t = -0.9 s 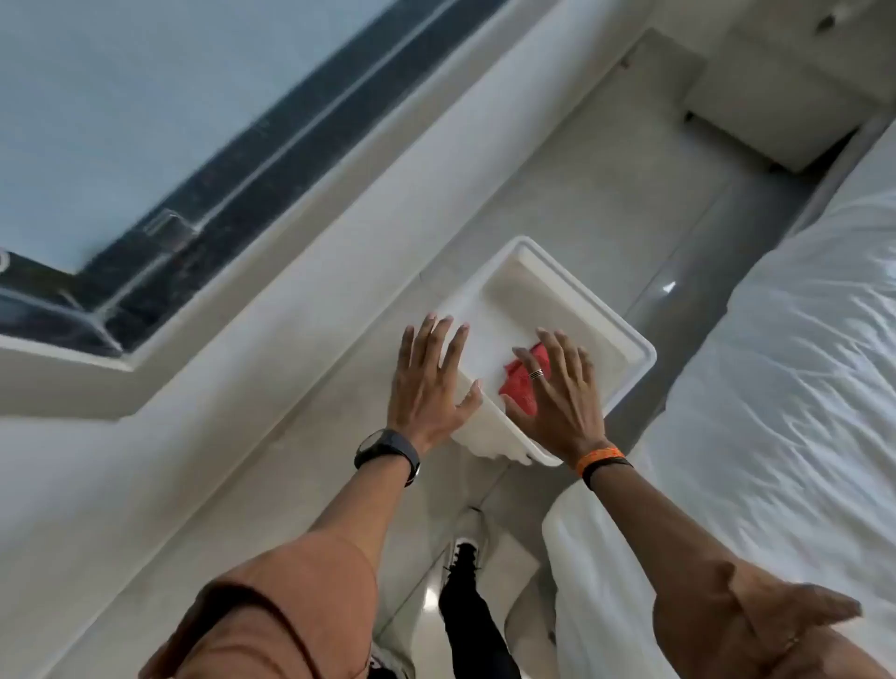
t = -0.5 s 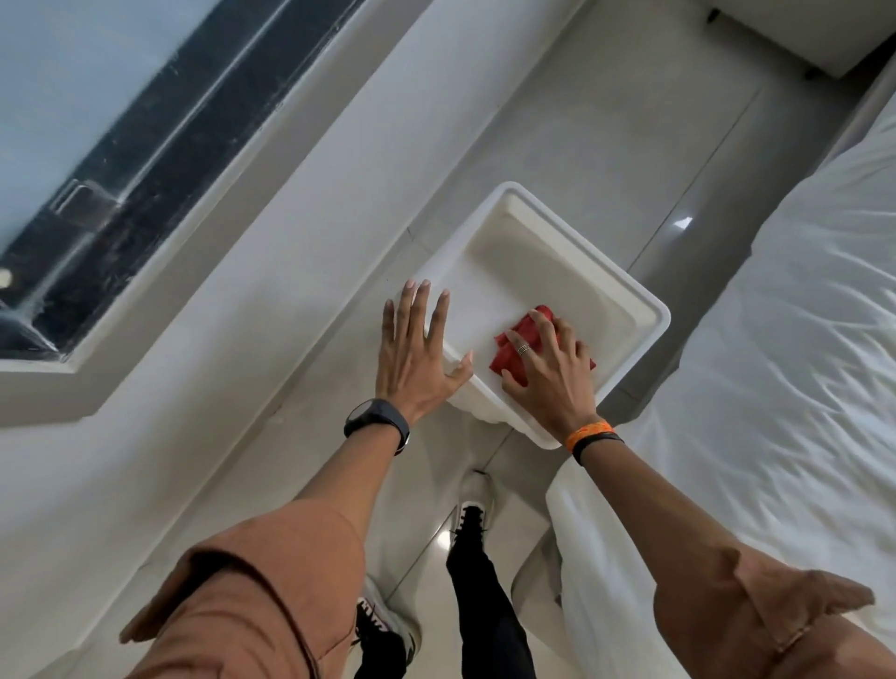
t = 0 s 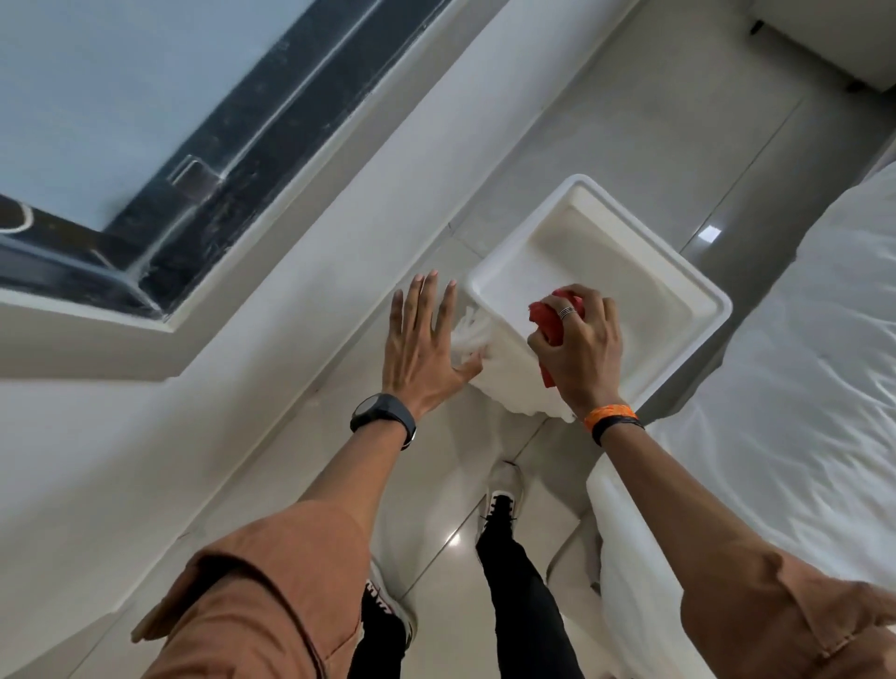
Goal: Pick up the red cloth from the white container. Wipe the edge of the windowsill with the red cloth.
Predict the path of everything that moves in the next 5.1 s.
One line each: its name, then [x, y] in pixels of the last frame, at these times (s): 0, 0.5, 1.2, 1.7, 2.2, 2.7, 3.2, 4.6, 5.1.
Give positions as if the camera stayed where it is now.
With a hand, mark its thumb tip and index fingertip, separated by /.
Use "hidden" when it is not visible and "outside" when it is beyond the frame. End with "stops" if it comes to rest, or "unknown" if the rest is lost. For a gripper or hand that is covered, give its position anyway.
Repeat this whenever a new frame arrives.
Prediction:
red cloth: [553, 328] [344, 434] [328, 392] [318, 402] [319, 402] [297, 430] [320, 402] [298, 429] [331, 390]
left hand: [481, 347]/[445, 285] [280, 461]/[260, 411] [298, 438]/[288, 406] [266, 451]/[265, 423] [278, 444]/[277, 415] stops
right hand: [542, 330]/[547, 308] [339, 440]/[338, 422] [321, 395]/[333, 373] [311, 409]/[321, 390] [307, 407]/[321, 388] [287, 437]/[294, 421] [312, 406]/[319, 399] [288, 429]/[293, 424] [323, 391]/[329, 385]

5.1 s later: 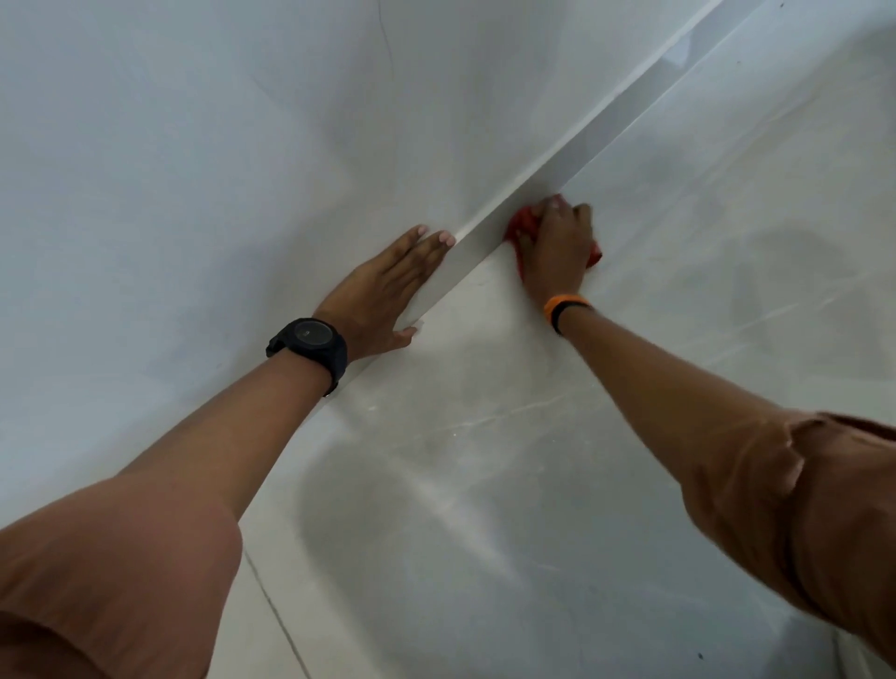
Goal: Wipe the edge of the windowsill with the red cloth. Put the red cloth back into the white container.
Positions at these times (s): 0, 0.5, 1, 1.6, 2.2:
red cloth: [543, 231] [560, 216] [480, 289] outside hidden
left hand: [430, 324]/[446, 240] [430, 319]/[445, 236] [440, 320]/[452, 231] outside unknown
right hand: [524, 233]/[538, 223] [543, 218]/[557, 208] [452, 303]/[466, 280] outside unknown

